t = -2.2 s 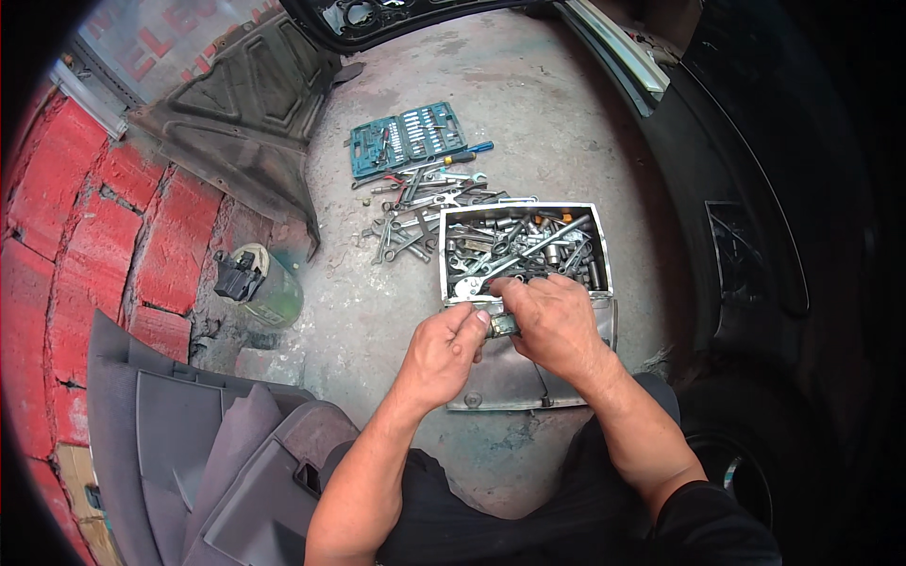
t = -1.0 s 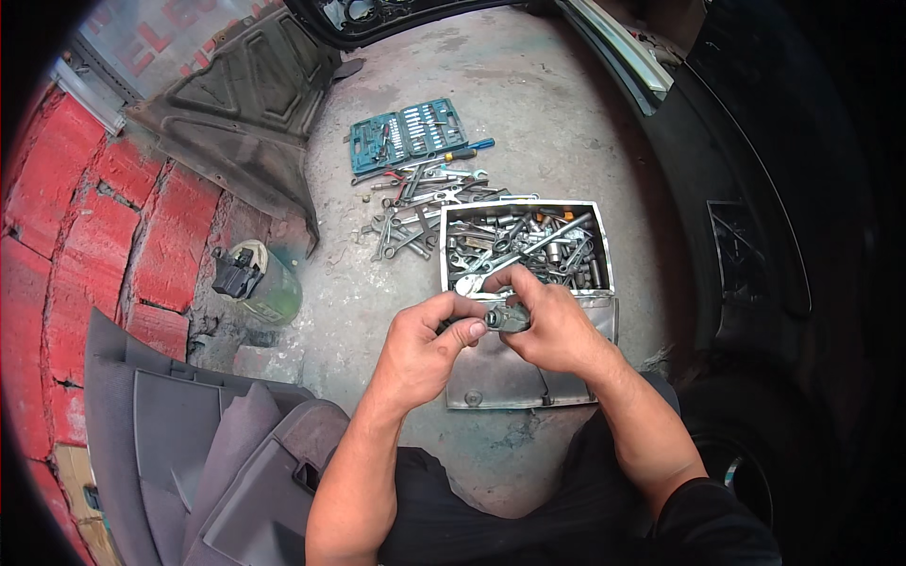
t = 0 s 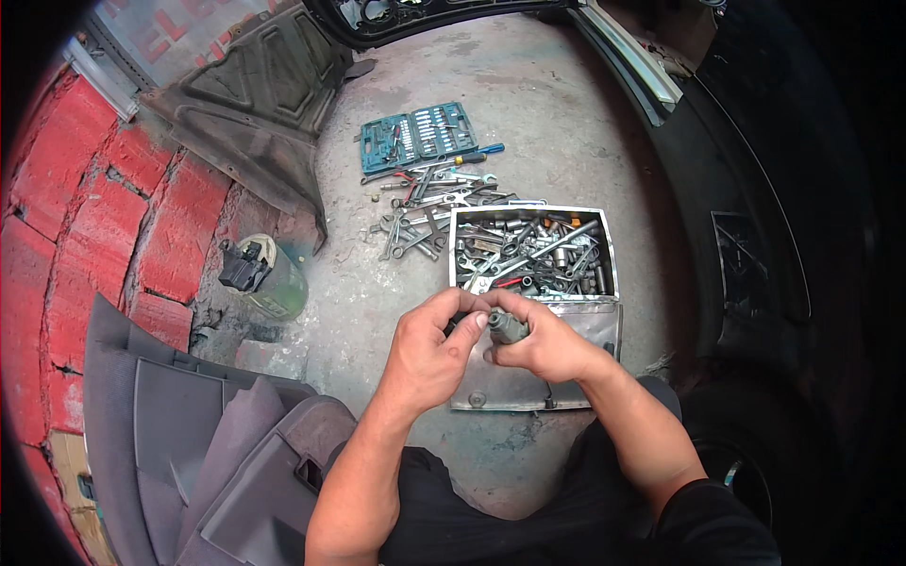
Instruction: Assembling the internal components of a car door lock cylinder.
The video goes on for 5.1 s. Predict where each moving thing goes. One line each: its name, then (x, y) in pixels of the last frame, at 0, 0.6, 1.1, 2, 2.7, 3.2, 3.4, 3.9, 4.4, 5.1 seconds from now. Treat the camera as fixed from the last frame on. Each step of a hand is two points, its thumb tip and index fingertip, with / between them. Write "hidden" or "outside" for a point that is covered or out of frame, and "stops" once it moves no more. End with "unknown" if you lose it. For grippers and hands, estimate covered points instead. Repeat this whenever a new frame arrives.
metal door lock cylinder: (507, 327) (521, 330) (519, 323) (508, 328) (514, 323) (535, 331) (535, 332) (526, 332) (530, 285) (528, 274)
car keys with black fob: (456, 327) (478, 342) (474, 329) (478, 367) (466, 341) (494, 360) (491, 358) (484, 352) (492, 329) (502, 301)
left hand: (482, 320)/(482, 309) (505, 342)/(507, 320) (498, 316)/(492, 314) (485, 317)/(493, 342) (491, 326)/(492, 313) (518, 351)/(518, 330) (520, 346)/(521, 329) (507, 347)/(507, 329) (480, 317)/(485, 270) (497, 317)/(496, 300)
right hand: (489, 352)/(473, 306) (515, 343)/(500, 299) (520, 336)/(506, 290) (524, 316)/(503, 277) (498, 336)/(489, 290) (506, 343)/(487, 300) (508, 347)/(489, 318) (516, 342)/(500, 324) (537, 264)/(519, 278) (552, 256)/(515, 262)

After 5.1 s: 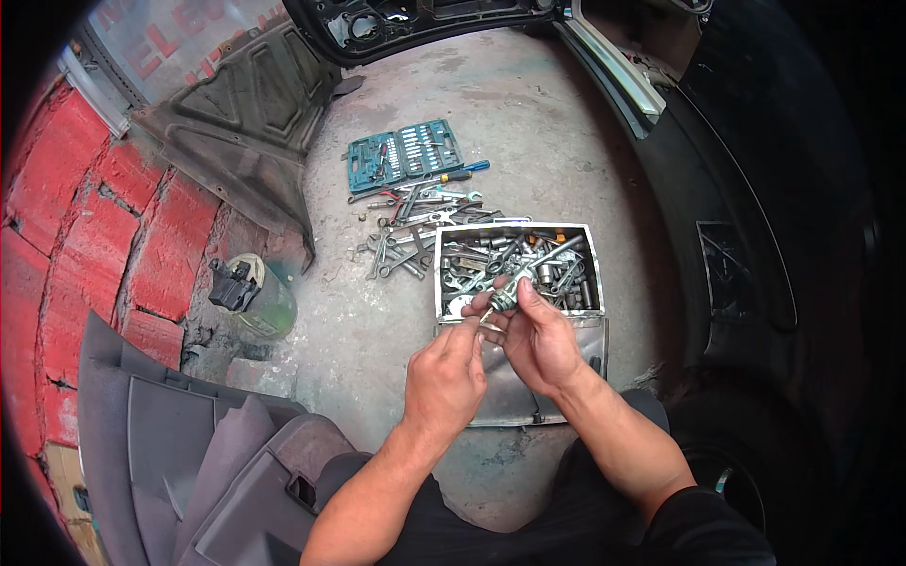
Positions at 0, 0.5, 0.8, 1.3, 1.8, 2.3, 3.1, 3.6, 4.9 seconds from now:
metal door lock cylinder: (507, 296) (490, 308) (501, 303) (507, 310) (499, 308) (503, 310) (500, 304) (515, 310) (503, 295)
car keys with black fob: (481, 323) (468, 338) (455, 348) (471, 389) (473, 383) (475, 378) (472, 356) (489, 396) (476, 352)
left hand: (477, 339)/(476, 323) (476, 335)/(454, 319) (479, 341)/(462, 327) (477, 335)/(478, 328) (482, 341)/(480, 337) (485, 341)/(478, 337) (482, 345)/(484, 336) (490, 341)/(487, 341) (476, 335)/(474, 321)
right hand: (530, 278)/(493, 285) (505, 299)/(470, 303) (514, 299)/(476, 301) (517, 304)/(476, 306) (510, 299)/(475, 305) (516, 301)/(474, 308) (509, 297)/(468, 304) (528, 304)/(484, 310) (514, 297)/(484, 285)

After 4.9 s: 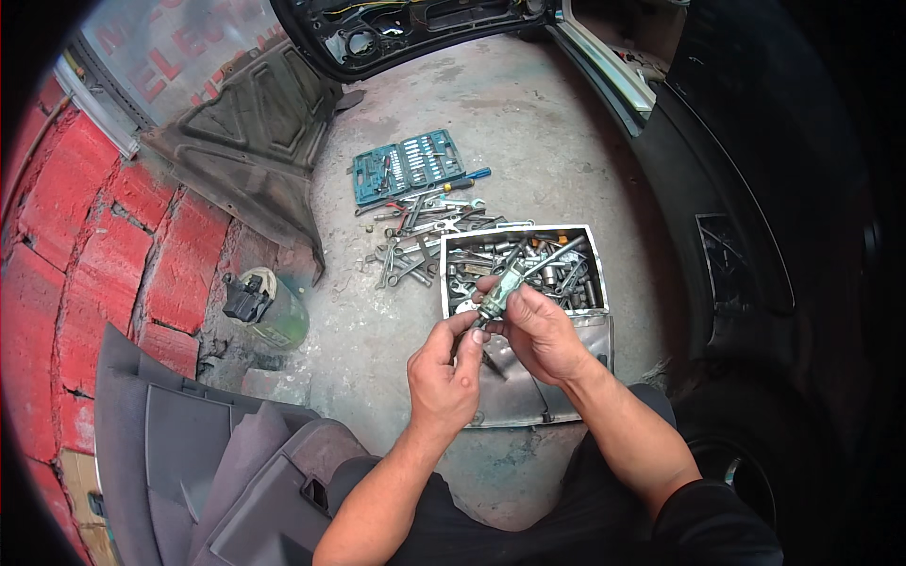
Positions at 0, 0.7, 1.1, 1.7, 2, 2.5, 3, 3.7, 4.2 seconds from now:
metal door lock cylinder: (500, 293) (532, 271) (498, 302) (487, 324) stops
car keys with black fob: (477, 348) (451, 360) (444, 347) (443, 350) (450, 358) hidden hidden (445, 348) (445, 343)
left hand: (476, 332)/(474, 319) (444, 340)/(450, 322) (461, 330)/(457, 311) (467, 340)/(462, 314) (479, 342)/(471, 320) (489, 341)/(480, 312) (481, 343)/(487, 322) (472, 341)/(469, 316) (473, 337)/(470, 312)
right hand: (509, 294)/(482, 285) (518, 290)/(508, 264) (532, 273)/(477, 292) (482, 335)/(480, 310) (489, 333)/(483, 310) (494, 332)/(489, 304) (492, 340)/(487, 314) (484, 342)/(482, 319) (478, 341)/(480, 319)

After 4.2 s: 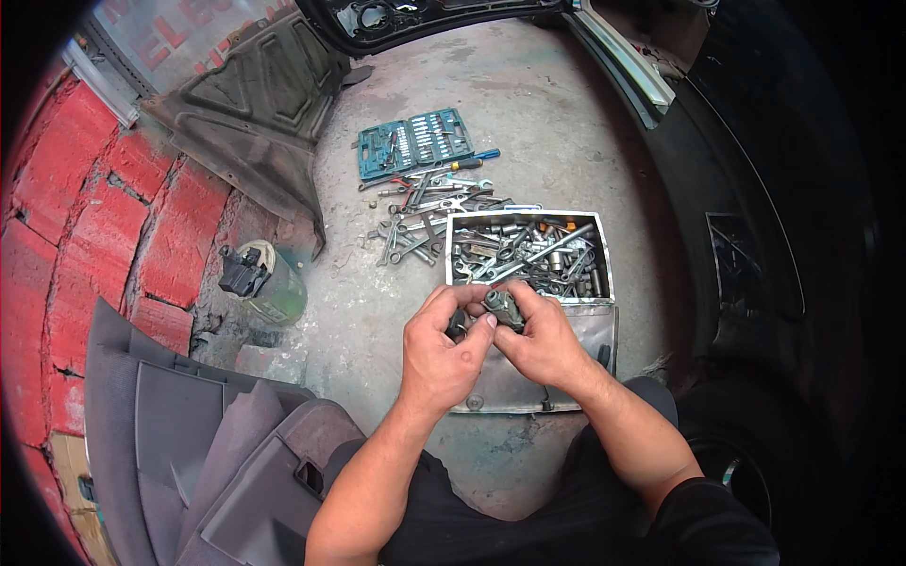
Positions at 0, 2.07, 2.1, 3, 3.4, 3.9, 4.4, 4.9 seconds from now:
metal door lock cylinder: (503, 307) (508, 299) (510, 299) (496, 304) (499, 305) (498, 309) (488, 309) (482, 309)
left hand: (487, 320)/(485, 293) (473, 313)/(482, 298) (474, 313)/(482, 298) (478, 314)/(476, 300) (482, 313)/(478, 300) (478, 314)/(475, 303) (478, 318)/(473, 307) (466, 313)/(464, 308)
right hand: (490, 325)/(493, 301) (513, 308)/(494, 272) (513, 307)/(494, 271) (485, 325)/(483, 275) (488, 327)/(484, 279) (486, 328)/(485, 281) (483, 331)/(478, 271) (477, 334)/(473, 279)

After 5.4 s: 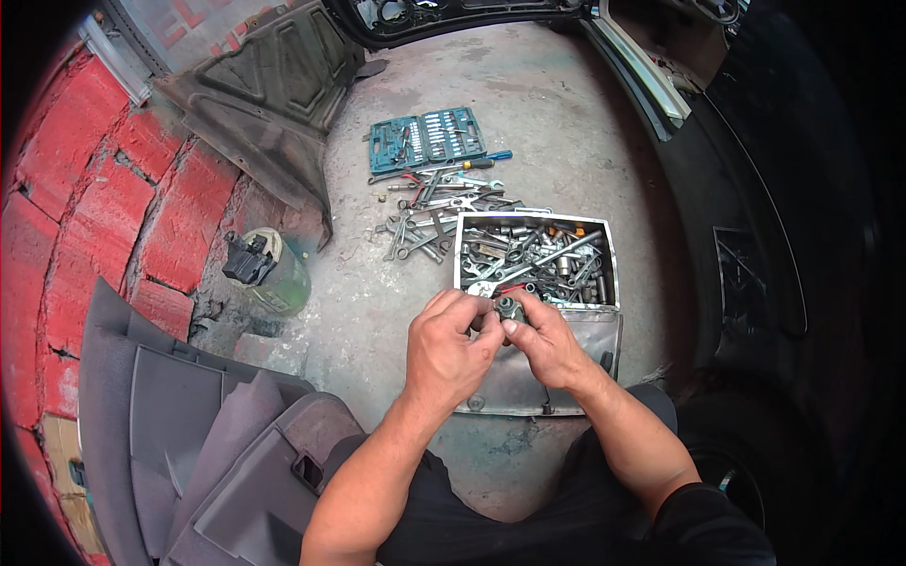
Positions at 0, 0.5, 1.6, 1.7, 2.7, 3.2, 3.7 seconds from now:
metal door lock cylinder: (510, 310) (514, 324) (513, 327) (511, 330) (524, 322) stops
left hand: (489, 315)/(488, 308) (495, 312)/(499, 312) (494, 329)/(491, 319) (493, 330)/(488, 328) (502, 328)/(502, 314) (509, 335)/(505, 322) (522, 332)/(496, 328)
right hand: (505, 323)/(498, 309) (522, 295)/(495, 332) (514, 306)/(519, 328) (512, 311)/(521, 329) (522, 281)/(519, 312) stops

